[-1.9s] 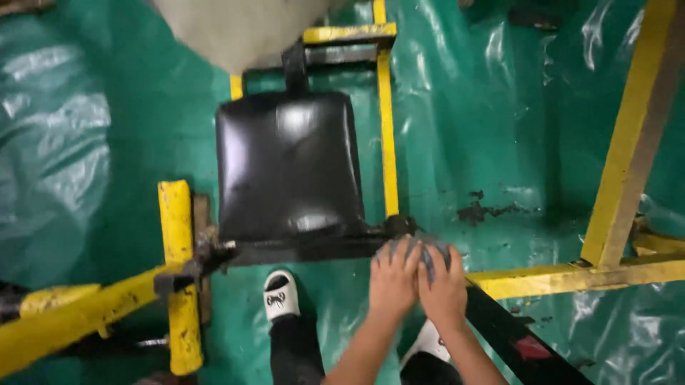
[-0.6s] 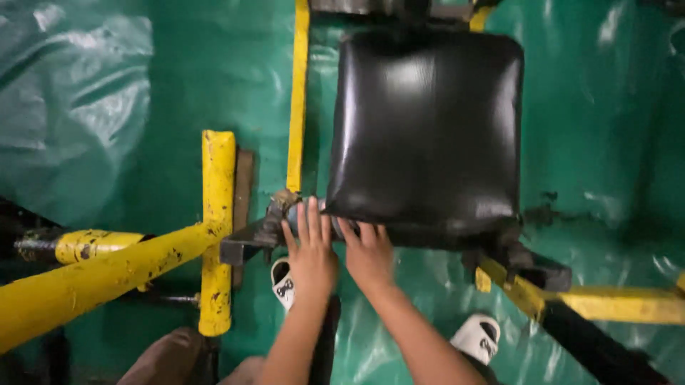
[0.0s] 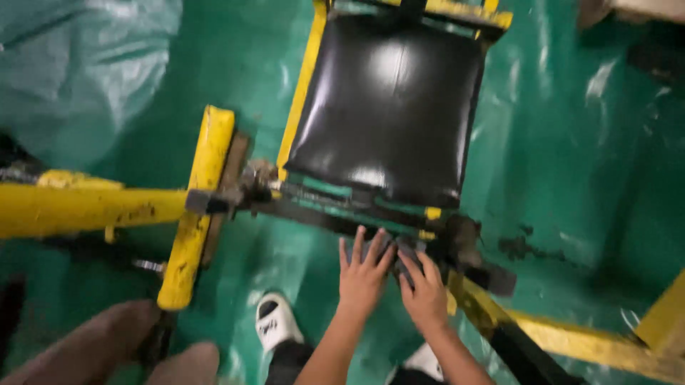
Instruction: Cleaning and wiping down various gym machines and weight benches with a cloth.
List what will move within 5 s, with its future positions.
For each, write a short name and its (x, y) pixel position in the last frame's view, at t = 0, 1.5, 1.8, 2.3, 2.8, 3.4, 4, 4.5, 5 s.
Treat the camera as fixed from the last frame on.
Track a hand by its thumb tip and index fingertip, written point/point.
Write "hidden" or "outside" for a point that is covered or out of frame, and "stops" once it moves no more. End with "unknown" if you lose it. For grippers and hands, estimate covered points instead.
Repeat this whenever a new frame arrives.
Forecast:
blue-grey cleaning cloth: (387, 255) (389, 264) (392, 260) (384, 128) (392, 147) (400, 155) (349, 167) outside hidden
left hand: (382, 267)/(389, 237) (372, 275)/(388, 264) (353, 291)/(377, 260) (383, 134)/(369, 72) (395, 182)/(391, 110) (400, 197)/(394, 114) (308, 163)/(318, 140) outside unknown
right hand: (402, 275)/(403, 253) (395, 278)/(406, 263) (378, 282)/(395, 259) (377, 134)/(389, 87) (378, 190)/(405, 139) (374, 195)/(402, 134) (375, 189)/(390, 169) outside unknown

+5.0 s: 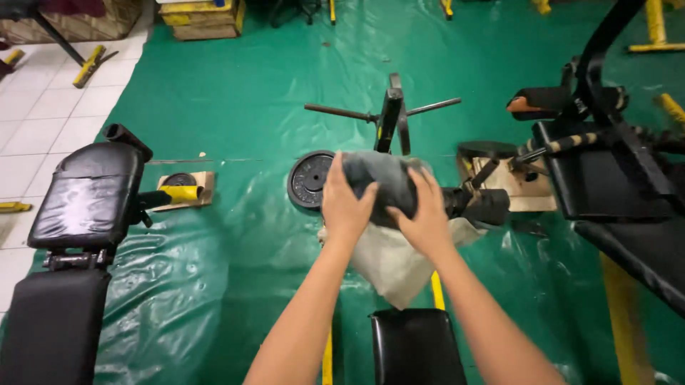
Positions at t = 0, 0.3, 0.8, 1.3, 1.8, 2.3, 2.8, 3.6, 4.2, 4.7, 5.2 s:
blue-grey cleaning cloth: (385, 184) (380, 165) (398, 168) (404, 219) (419, 176) (431, 179) (434, 173) (369, 229) (384, 269) (398, 283) (370, 375)
left hand: (379, 189)/(349, 162) (397, 174)/(387, 149) (411, 170)/(406, 152) (396, 182)/(387, 152) (343, 249)/(343, 240) (413, 188)/(409, 157) (428, 169)/(404, 135) (362, 235)/(351, 208) (380, 272)/(373, 250) (388, 289)/(391, 262) outside/(353, 363)
right hand: (393, 211)/(413, 174) (374, 182)/(381, 162) (393, 190)/(409, 178) (400, 211)/(407, 200) (418, 191)/(432, 170) (414, 194)/(439, 180) (415, 186)/(441, 171) (387, 257)/(381, 220) (394, 295)/(397, 273) (391, 306)/(402, 280) outside/(382, 358)

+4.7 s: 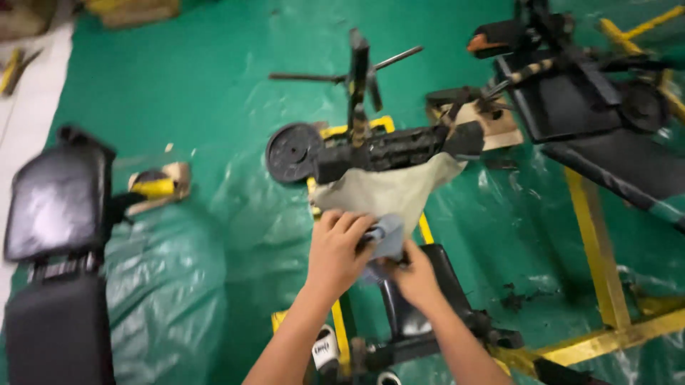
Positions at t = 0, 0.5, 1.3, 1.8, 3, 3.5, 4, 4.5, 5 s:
blue-grey cleaning cloth: (383, 242) (372, 328) (316, 312) (460, 365) outside outside outside outside outside
left hand: (374, 248)/(372, 222) (370, 358)/(354, 320) (301, 324)/(284, 318) outside/(434, 363) outside outside outside outside outside
right hand: (381, 266)/(388, 240) (387, 338)/(380, 312) (343, 312)/(344, 292) (485, 371)/(499, 362) outside outside outside outside outside

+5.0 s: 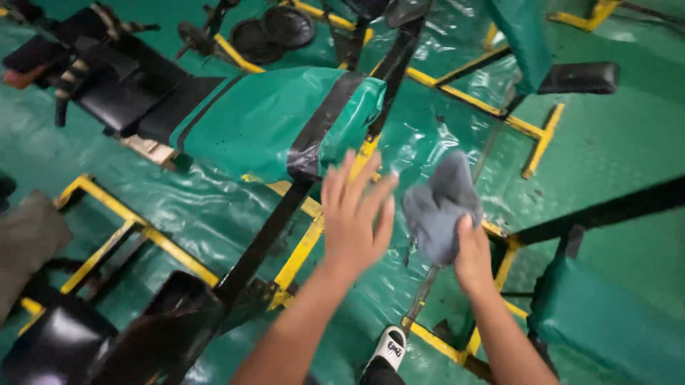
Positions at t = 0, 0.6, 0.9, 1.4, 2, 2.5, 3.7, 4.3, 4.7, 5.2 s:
blue-grey cleaning cloth: (442, 210) (378, 157) (379, 123) (443, 28) (469, 49) outside (490, 94) (486, 93) (510, 88) (544, 88)
left hand: (389, 205)/(393, 178) (361, 145)/(346, 151) (373, 150)/(360, 148) (419, 122)/(417, 125) (467, 36)/(450, 31) outside (492, 94)/(483, 88) (473, 87)/(473, 77) (495, 107)/(495, 93) (495, 110)/(495, 102)
right hand: (466, 217)/(448, 212) (388, 139)/(389, 136) (379, 145)/(375, 116) (431, 49)/(445, 20) (474, 38)/(471, 34) outside (484, 108)/(485, 102) (486, 103)/(483, 92) (509, 96)/(510, 89) (532, 98)/(535, 86)

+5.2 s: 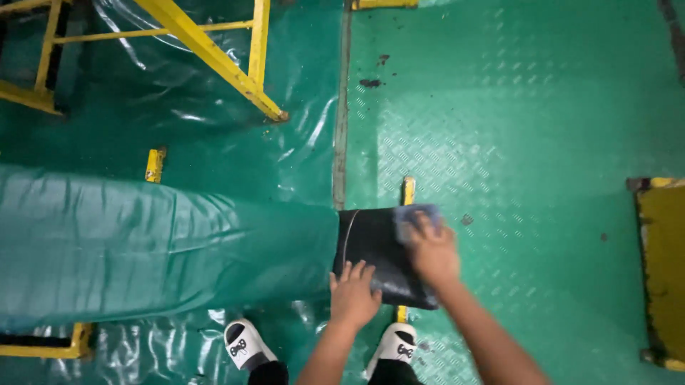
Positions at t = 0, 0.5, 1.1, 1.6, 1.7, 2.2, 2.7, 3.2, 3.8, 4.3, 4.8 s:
blue-grey cleaning cloth: (417, 225) (411, 283) (393, 241) (401, 174) (390, 169) (371, 165) (242, 158) (156, 179) (235, 169) (165, 154) (147, 135)
left hand: (376, 292)/(370, 267) (369, 293)/(364, 273) (386, 248)/(368, 219) (377, 178)/(354, 147) (376, 176)/(353, 149) (342, 164)/(315, 153) (222, 191)/(175, 195) (245, 168)/(209, 166) (346, 139)/(295, 116) (234, 110)/(194, 95) (221, 107)/(190, 97)
right hand: (410, 249)/(405, 224) (405, 277)/(404, 261) (454, 212)/(405, 207) (413, 178)/(410, 142) (407, 167)/(400, 133) (374, 139)/(361, 109) (279, 209)/(227, 164) (199, 212)/(146, 186) (304, 189)/(254, 173) (262, 170)/(217, 158) (230, 162)/(179, 152)

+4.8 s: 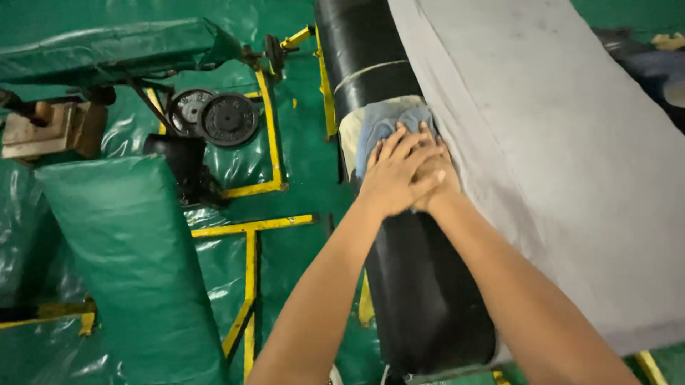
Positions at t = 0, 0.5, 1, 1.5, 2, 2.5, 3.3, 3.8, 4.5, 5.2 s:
blue-grey cleaning cloth: (392, 139) (395, 241) (440, 248) (523, 293) (503, 227) (563, 262) (483, 254) (469, 266) (367, 252) (459, 245)
left hand: (439, 182)/(437, 154) (443, 323)/(437, 272) (455, 330)/(454, 302) (490, 341)/(483, 299) (487, 289)/(472, 245) (475, 294)/(464, 261) (472, 297)/(465, 264) (431, 273)/(416, 255) (357, 289)/(348, 262) (436, 308)/(421, 269)
right hand: (397, 203)/(389, 164) (395, 283)/(391, 246) (428, 300)/(433, 272) (531, 335)/(544, 304) (493, 242)/(514, 214) (556, 273)/(582, 256) (489, 277)/(507, 252) (465, 295)/(465, 263) (376, 282)/(374, 246) (458, 251)/(463, 221)

